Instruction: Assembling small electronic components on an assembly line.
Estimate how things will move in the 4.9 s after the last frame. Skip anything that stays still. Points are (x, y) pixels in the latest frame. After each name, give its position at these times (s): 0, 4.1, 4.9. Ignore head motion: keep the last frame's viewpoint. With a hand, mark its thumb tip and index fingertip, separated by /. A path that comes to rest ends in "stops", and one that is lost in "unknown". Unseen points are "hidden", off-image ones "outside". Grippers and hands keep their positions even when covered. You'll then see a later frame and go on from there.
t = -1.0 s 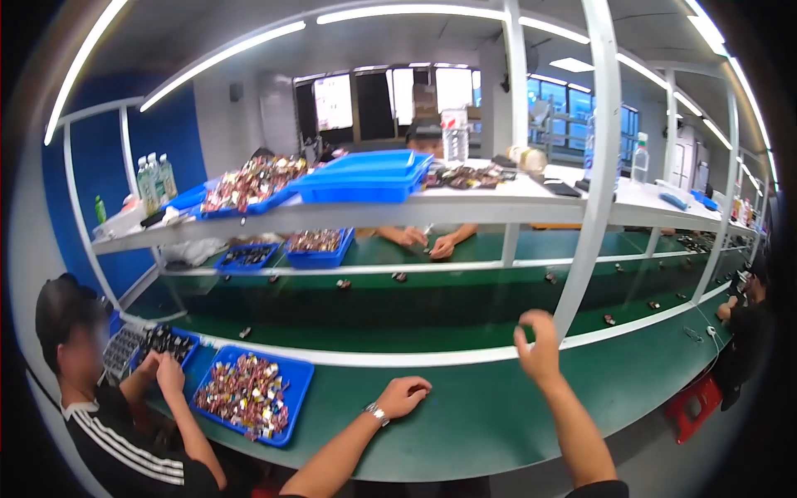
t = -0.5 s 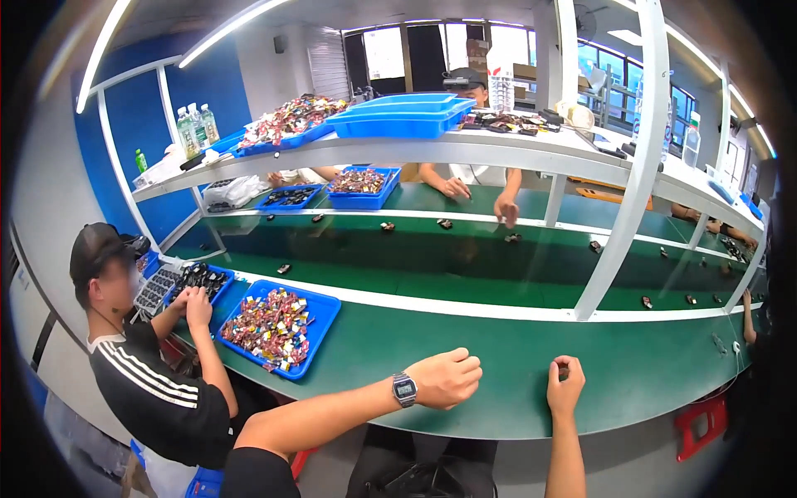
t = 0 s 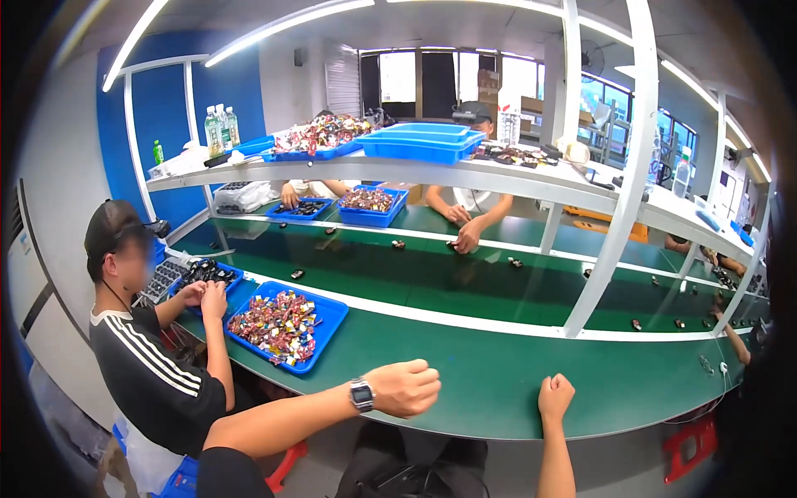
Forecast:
left hand: (424, 397)/(413, 397) outside (351, 283)/(341, 277)
right hand: (550, 380)/(557, 391) outside/(433, 487) (445, 330)/(447, 330)

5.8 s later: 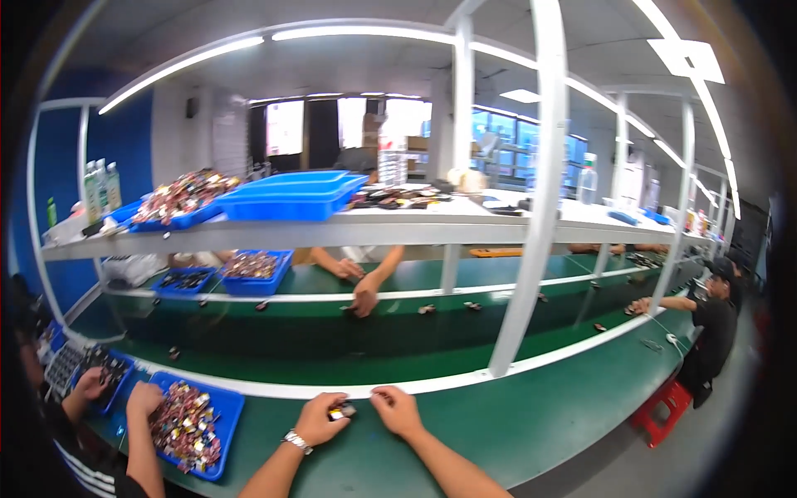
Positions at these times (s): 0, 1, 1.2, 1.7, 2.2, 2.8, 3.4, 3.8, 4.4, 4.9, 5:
small black plastic housing with circuit board: (341, 411) (356, 411) (354, 413) (356, 414) (358, 417) (353, 417) stops
left hand: (348, 419)/(346, 398) (351, 412)/(354, 394) (346, 408)/(352, 398) (351, 415)/(357, 403) (354, 420)/(360, 405) (349, 416)/(356, 406) stops
right hand: (373, 398)/(374, 392) (366, 415)/(360, 401) (367, 413)/(360, 400) (364, 420)/(361, 414) (363, 420)/(361, 416) (357, 423)/(356, 417) (354, 422)/(355, 416) stops

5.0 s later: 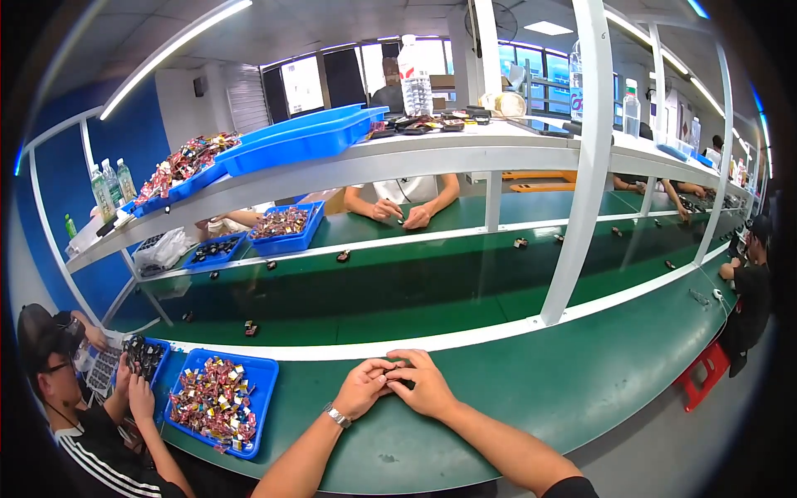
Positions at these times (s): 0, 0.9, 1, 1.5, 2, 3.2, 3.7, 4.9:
small black plastic housing with circuit board: (389, 376) (393, 376) (392, 375) (393, 375) (395, 375) (386, 380) (410, 370) (467, 307)
small black plastic housing with circuit board: (252, 329) (252, 329) (252, 329) (252, 329) (252, 329) (252, 329) (252, 329) (280, 331)
left hand: (386, 377)/(390, 366) (386, 374)/(391, 362) (386, 373)/(392, 362) (386, 373)/(393, 361) (388, 374)/(395, 362) (382, 371)/(385, 364) (377, 365)/(379, 356) (325, 347)/(327, 353)
right hand: (391, 385)/(388, 376) (397, 377)/(396, 371) (397, 376)/(396, 371) (397, 376)/(396, 371) (399, 376)/(397, 371) (392, 372)/(391, 362) (413, 358)/(414, 352) (319, 331)/(328, 319)

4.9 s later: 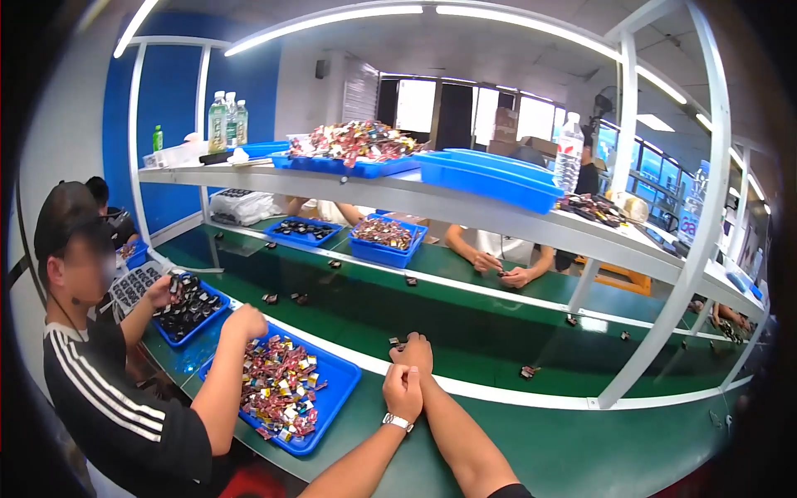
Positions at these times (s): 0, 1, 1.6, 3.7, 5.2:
small black plastic housing with circuit board: (397, 344) (500, 426) (499, 411) (508, 410) (510, 412)
left hand: (414, 369)/(411, 375) (454, 399)/(464, 407) (458, 405)/(465, 399) stops
right hand: (398, 349)/(410, 341) (470, 428)/(472, 398) (472, 413)/(473, 403) (468, 421)/(467, 415) (464, 419)/(462, 409)

